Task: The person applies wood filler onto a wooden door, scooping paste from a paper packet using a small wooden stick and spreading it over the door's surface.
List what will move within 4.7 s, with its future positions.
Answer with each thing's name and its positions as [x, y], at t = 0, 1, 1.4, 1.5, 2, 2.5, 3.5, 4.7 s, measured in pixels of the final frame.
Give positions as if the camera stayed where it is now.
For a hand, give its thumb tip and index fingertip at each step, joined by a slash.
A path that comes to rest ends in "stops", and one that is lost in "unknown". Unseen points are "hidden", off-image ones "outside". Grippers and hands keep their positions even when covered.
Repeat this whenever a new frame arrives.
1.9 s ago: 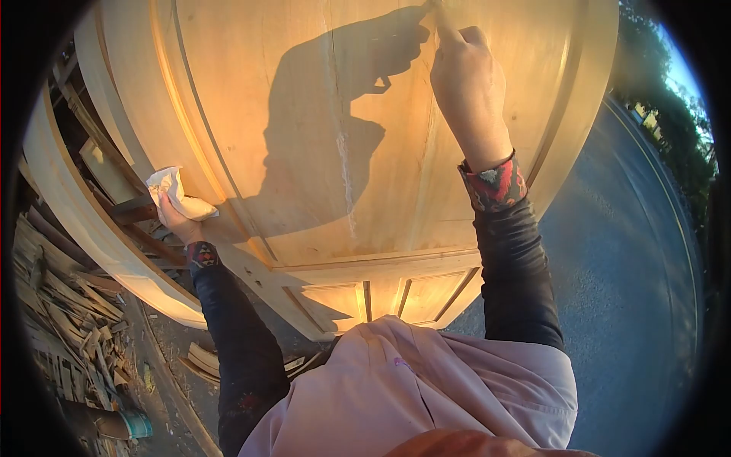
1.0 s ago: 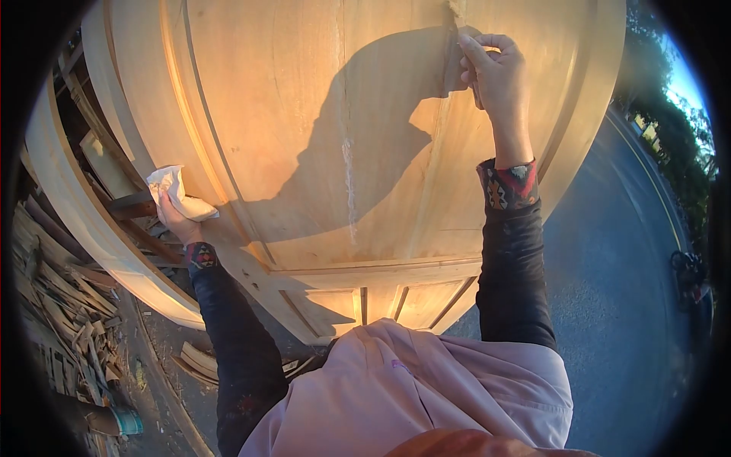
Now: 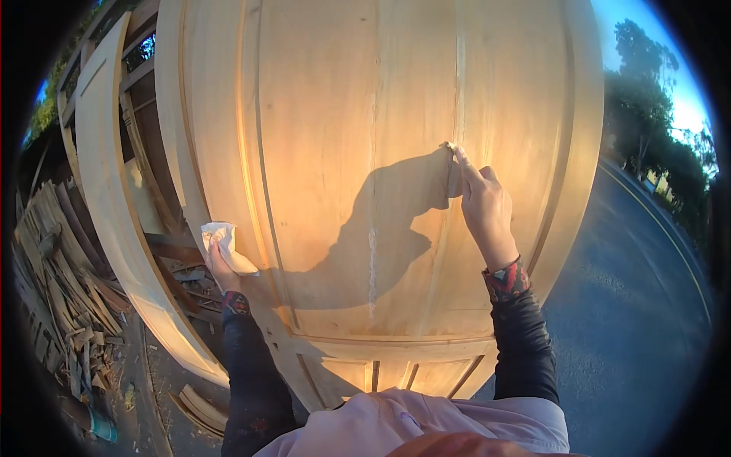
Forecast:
white paper packet of wood filler: [226, 248] [422, 351] [439, 353] [437, 351] [431, 357] [436, 357] [429, 354] [422, 352]
small wooden stick: [458, 162] [455, 324] [475, 318] [471, 322] [457, 341] [458, 337] [474, 324] [436, 355]
left hand: [210, 243]/[216, 235] [418, 334]/[421, 338] [448, 363]/[446, 347] [445, 363]/[444, 347] [439, 364]/[439, 349] [438, 363]/[439, 355] [422, 350]/[424, 337] [419, 343]/[416, 339]
right hand: [469, 176]/[460, 155] [433, 343]/[440, 346] [453, 332]/[456, 340] [449, 344]/[452, 344] [441, 355]/[440, 347] [441, 357]/[437, 351] [464, 339]/[465, 328] [441, 354]/[431, 349]

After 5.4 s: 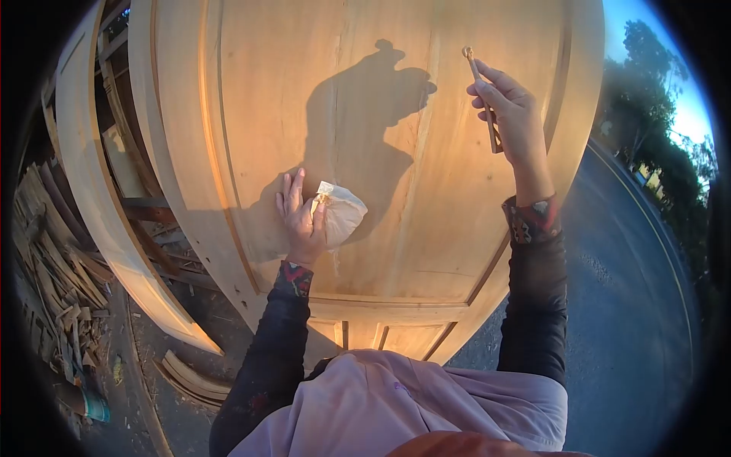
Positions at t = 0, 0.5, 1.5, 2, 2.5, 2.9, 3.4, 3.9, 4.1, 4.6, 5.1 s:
small wooden stick: [483, 98] [462, 17] outside outside [448, 8] outside [458, 7] [448, 20] [452, 13] [446, 12] [465, 20]
right hand: [482, 80]/[475, 65] outside outside outside [448, 2]/[451, 9] outside outside [446, 4]/outside [458, 8]/[452, 0] [452, 11]/[449, 2] [462, 28]/[460, 15]

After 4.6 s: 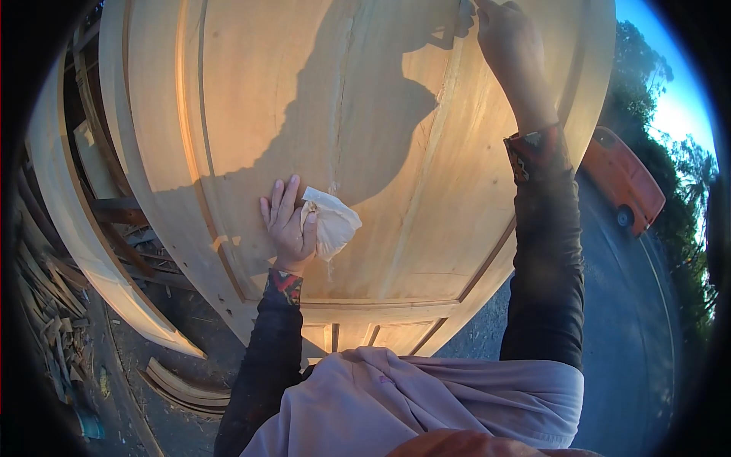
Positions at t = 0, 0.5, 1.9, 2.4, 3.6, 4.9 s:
small wooden stick: [476, 8] [494, 19] [491, 15] [484, 13] hidden [483, 42]
right hand: [486, 8]/outside [492, 27]/[488, 13] outside [476, 1]/outside [484, 15]/outside [473, 13]/outside

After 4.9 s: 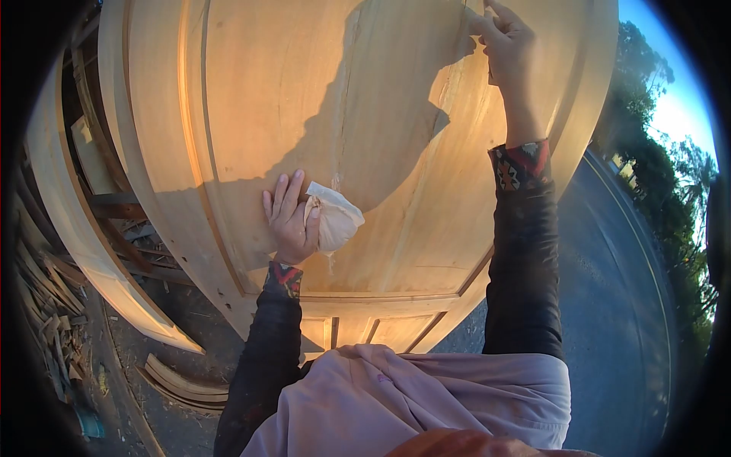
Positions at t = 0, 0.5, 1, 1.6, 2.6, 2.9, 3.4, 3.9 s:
small wooden stick: [489, 40] [486, 22] [492, 26] [494, 30] [474, 33] [481, 19] [472, 38] [474, 27]
right hand: [481, 11]/outside [491, 22]/[483, 2] [500, 25]/[491, 11] [497, 26]/[489, 20] [482, 28]/[477, 18] [491, 16]/[491, 4] [479, 42]/[475, 17] [489, 2]/[480, 12]

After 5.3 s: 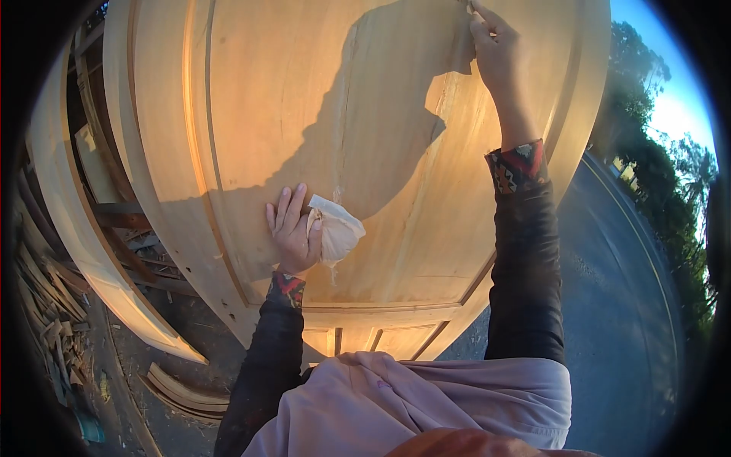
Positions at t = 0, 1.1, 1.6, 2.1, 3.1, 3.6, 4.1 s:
small wooden stick: [474, 18] [467, 12] [464, 27] [478, 29] hidden hidden [478, 89]
right hand: [481, 14]/outside [478, 23]/[470, 13] [464, 16]/[467, 8] [489, 34]/[479, 14] [465, 10]/[459, 28] [489, 21]/[485, 5] [477, 82]/[471, 63]

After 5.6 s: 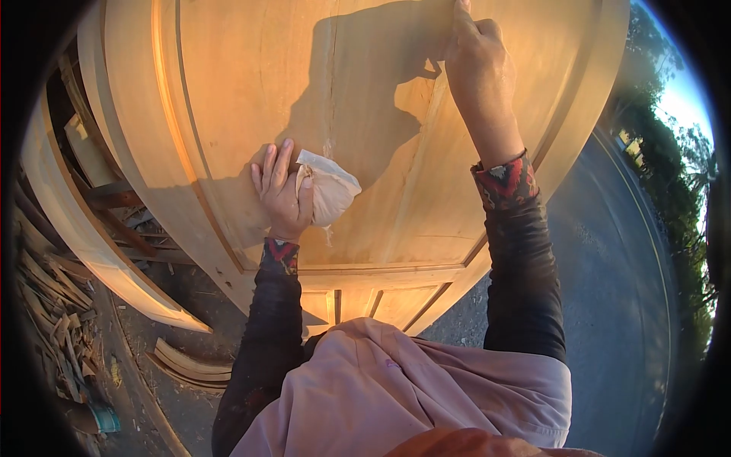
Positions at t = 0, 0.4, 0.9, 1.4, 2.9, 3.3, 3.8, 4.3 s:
small wooden stick: [456, 14] [468, 10] [471, 1] [460, 18] outside outside outside outside
right hand: [457, 29]/[456, 4] [477, 18]/outside [481, 15]/outside [465, 31]/[458, 3] [469, 6]/outside outside outside outside

